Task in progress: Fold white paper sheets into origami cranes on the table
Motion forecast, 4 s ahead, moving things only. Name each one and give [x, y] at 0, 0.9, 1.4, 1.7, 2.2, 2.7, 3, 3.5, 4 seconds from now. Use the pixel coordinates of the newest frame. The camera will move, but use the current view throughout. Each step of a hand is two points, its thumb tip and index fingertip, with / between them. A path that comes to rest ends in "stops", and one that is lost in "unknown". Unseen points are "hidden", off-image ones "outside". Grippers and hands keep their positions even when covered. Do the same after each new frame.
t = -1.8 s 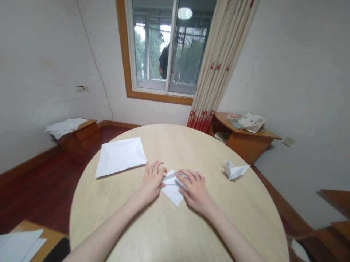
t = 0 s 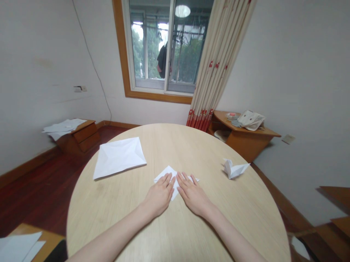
left hand: [173, 189]/[175, 178] [173, 191]/[174, 178] [172, 193]/[170, 178] [172, 193]/[164, 178] [172, 193]/[170, 178] [173, 191]/[174, 187] [173, 188]/[174, 188] [172, 184]/[172, 183] [172, 185]/[171, 182]
right hand: [177, 188]/[174, 176] [177, 188]/[178, 175] [177, 188]/[182, 174] [178, 189]/[182, 175] [178, 191]/[179, 176] [182, 192]/[180, 186] [179, 189]/[177, 187] [179, 184]/[182, 186] [180, 183]/[181, 186]

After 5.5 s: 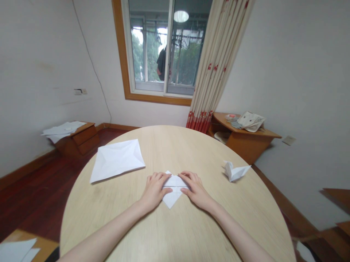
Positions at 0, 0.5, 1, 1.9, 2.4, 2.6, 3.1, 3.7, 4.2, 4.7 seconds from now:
left hand: [171, 188]/[173, 177] [170, 189]/[172, 186] [170, 189]/[173, 187] [172, 189]/[177, 186] [170, 196]/[177, 188] [171, 196]/[177, 188] [173, 193]/[176, 189] [173, 192]/[175, 194] [174, 197]/[170, 199] [170, 196]/[170, 198]
right hand: [182, 188]/[177, 176] [182, 188]/[177, 178] [181, 188]/[177, 179] [181, 188]/[177, 189] [182, 190]/[176, 190] [181, 191]/[175, 189] [181, 192]/[175, 192] [181, 193]/[173, 193] [185, 190]/[175, 192] [191, 192]/[178, 189]

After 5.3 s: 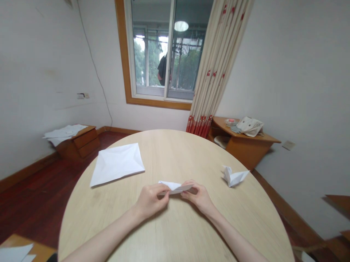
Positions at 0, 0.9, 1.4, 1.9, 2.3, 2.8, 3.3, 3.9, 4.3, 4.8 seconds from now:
partly folded white origami paper: [175, 188] [178, 202] [178, 206] [174, 204] [174, 204] [174, 205] [174, 206] [175, 206] [174, 206] [174, 202]
left hand: [167, 192]/[172, 193] [174, 193]/[171, 193] [173, 191]/[170, 193] [166, 194]/[168, 196] [164, 196]/[167, 188] [167, 196]/[170, 192] [169, 223]/[172, 192] [170, 236]/[173, 192] [171, 232]/[172, 192] [173, 225]/[171, 188]
right hand: [180, 192]/[181, 191] [185, 188]/[183, 182] [182, 187]/[184, 181] [182, 195]/[178, 190] [181, 194]/[176, 190] [179, 200]/[171, 196] [182, 235]/[172, 194] [181, 231]/[173, 193] [180, 228]/[173, 193] [178, 210]/[173, 190]

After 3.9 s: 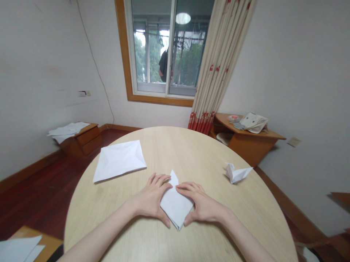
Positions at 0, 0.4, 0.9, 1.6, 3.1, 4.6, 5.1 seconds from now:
partly folded white origami paper: [176, 202] [176, 202] [176, 198] [177, 197] stops
left hand: [171, 231]/[174, 188] [173, 227]/[174, 188] [175, 220]/[172, 184] [177, 217]/[176, 176] [176, 217]/[174, 189] [179, 215]/[168, 189] [179, 216]/[168, 189]
right hand: [183, 226]/[174, 190] [182, 223]/[174, 189] [179, 206]/[174, 186] [184, 188]/[176, 183] [183, 190]/[175, 191] [186, 193]/[182, 192] [185, 191]/[182, 191]

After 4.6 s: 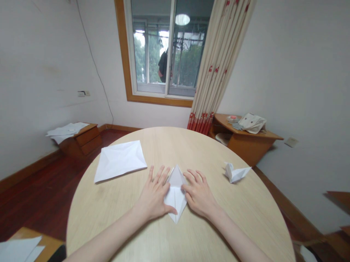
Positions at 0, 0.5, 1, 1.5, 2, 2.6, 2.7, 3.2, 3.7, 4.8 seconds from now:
left hand: [180, 214]/[169, 189] [179, 215]/[169, 189] [176, 214]/[170, 187] [175, 208]/[172, 190] [171, 197]/[172, 194] [172, 197]/[171, 197] [175, 199]/[171, 196] [175, 199]/[172, 194] [173, 198]/[177, 196] [173, 195]/[177, 189]
right hand: [186, 192]/[182, 191] [186, 190]/[182, 191] [193, 190]/[183, 187] [189, 190]/[185, 188] [188, 190]/[186, 190] [183, 192]/[184, 193] [182, 192]/[184, 194] [184, 190]/[184, 193] [184, 191]/[181, 189] [184, 191]/[178, 183]

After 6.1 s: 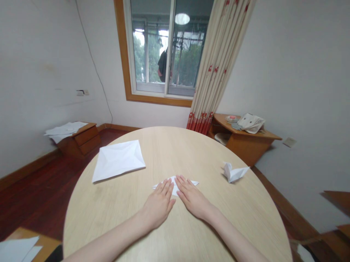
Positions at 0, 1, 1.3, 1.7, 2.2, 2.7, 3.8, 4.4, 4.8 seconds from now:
left hand: [174, 199]/[175, 185] [175, 200]/[175, 183] [174, 198]/[175, 184] [172, 196]/[175, 187] [172, 192]/[173, 192] [171, 191]/[171, 192] [169, 192]/[170, 191] [168, 192]/[175, 192] [169, 194]/[178, 191]
right hand: [177, 192]/[172, 179] [179, 193]/[177, 179] [178, 195]/[175, 182] [178, 196]/[174, 186] [180, 191]/[176, 189] [179, 190]/[182, 193] [181, 192]/[181, 191] [184, 192]/[179, 186] [184, 192]/[175, 182]

